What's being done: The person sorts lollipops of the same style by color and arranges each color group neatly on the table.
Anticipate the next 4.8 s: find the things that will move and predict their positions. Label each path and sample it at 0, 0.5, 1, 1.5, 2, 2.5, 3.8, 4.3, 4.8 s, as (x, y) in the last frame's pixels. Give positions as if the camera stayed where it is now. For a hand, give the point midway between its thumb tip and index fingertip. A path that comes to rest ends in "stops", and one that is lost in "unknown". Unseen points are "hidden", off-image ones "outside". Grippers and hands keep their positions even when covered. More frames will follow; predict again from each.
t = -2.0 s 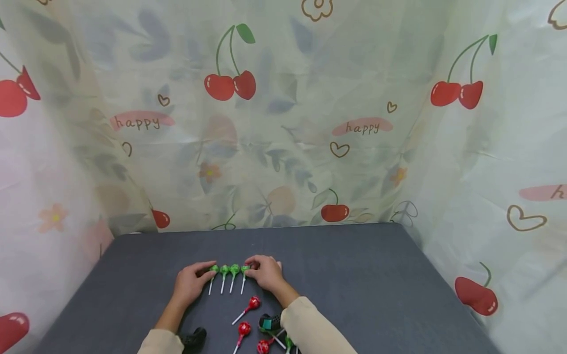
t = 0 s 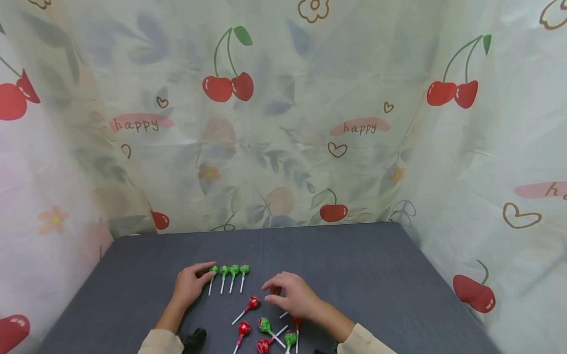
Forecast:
green lollipop: (266, 326) (266, 326) (263, 329) (261, 331) (261, 333) (266, 314) (265, 261) (264, 263) (258, 269)
right hand: (265, 290) (263, 315) (261, 323) (259, 326) (259, 327) (263, 310) (263, 253) (263, 257) (257, 262)

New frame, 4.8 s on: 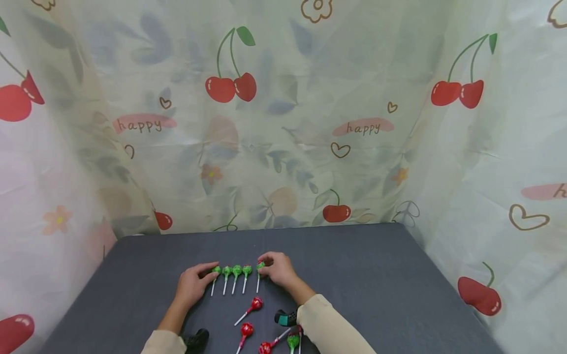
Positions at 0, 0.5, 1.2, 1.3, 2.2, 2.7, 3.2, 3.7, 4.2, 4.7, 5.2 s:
green lollipop: (293, 343) (293, 343) (293, 343) (293, 343) (293, 343) (293, 343) (293, 343) (293, 343) (293, 343) (291, 343) (290, 331)
right hand: (260, 263) (256, 265) (256, 265) (256, 265) (259, 264) (264, 263) (273, 267) (282, 293) (286, 326) (290, 337) (286, 323)

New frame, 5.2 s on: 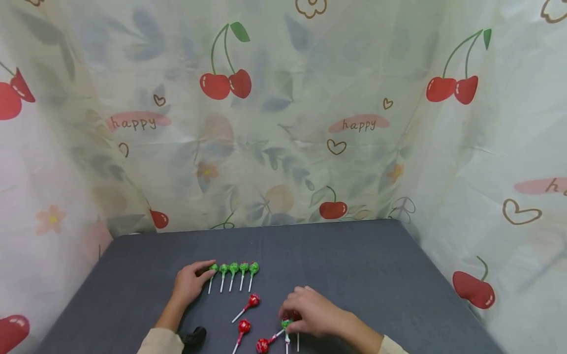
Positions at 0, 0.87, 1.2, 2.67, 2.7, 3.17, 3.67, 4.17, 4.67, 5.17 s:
green lollipop: (287, 327) (275, 277) (275, 272) (268, 272) stops
right hand: (283, 320) (273, 272) (273, 266) (266, 266) (266, 266) (264, 264) (264, 265) (264, 265) (264, 263) (267, 261)

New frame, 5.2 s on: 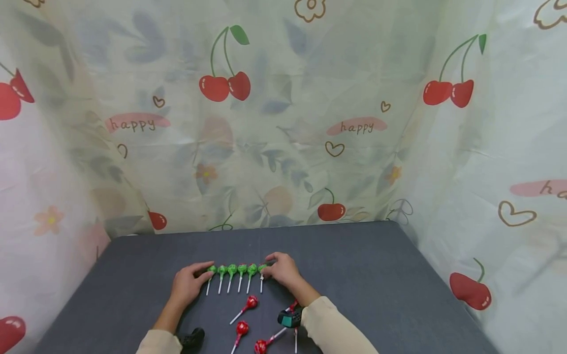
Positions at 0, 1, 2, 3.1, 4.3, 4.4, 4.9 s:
red lollipop: (251, 303) (250, 304) (255, 293) (290, 270) (303, 266) stops
right hand: (265, 263) (251, 288) (254, 293) (287, 266) (299, 262) stops

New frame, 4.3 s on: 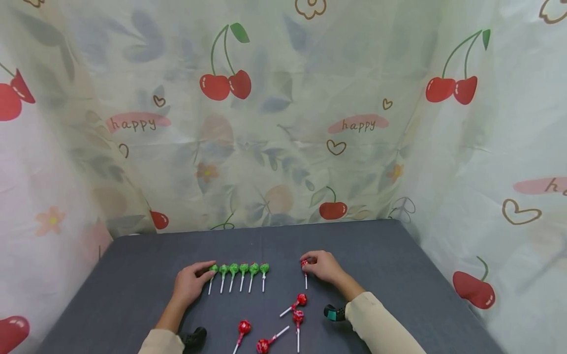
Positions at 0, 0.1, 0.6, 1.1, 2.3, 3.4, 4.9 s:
right hand: (301, 261) (301, 261) (301, 262) (301, 262) (304, 272) (298, 291) (298, 295)

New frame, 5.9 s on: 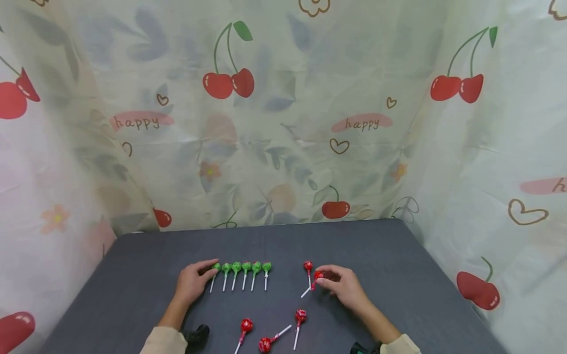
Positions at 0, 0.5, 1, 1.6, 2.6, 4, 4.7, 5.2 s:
red lollipop: (317, 278) (326, 274) (329, 271) (324, 269) (318, 267) stops
right hand: (315, 273) (322, 266) (325, 265) (320, 263) (314, 260) stops

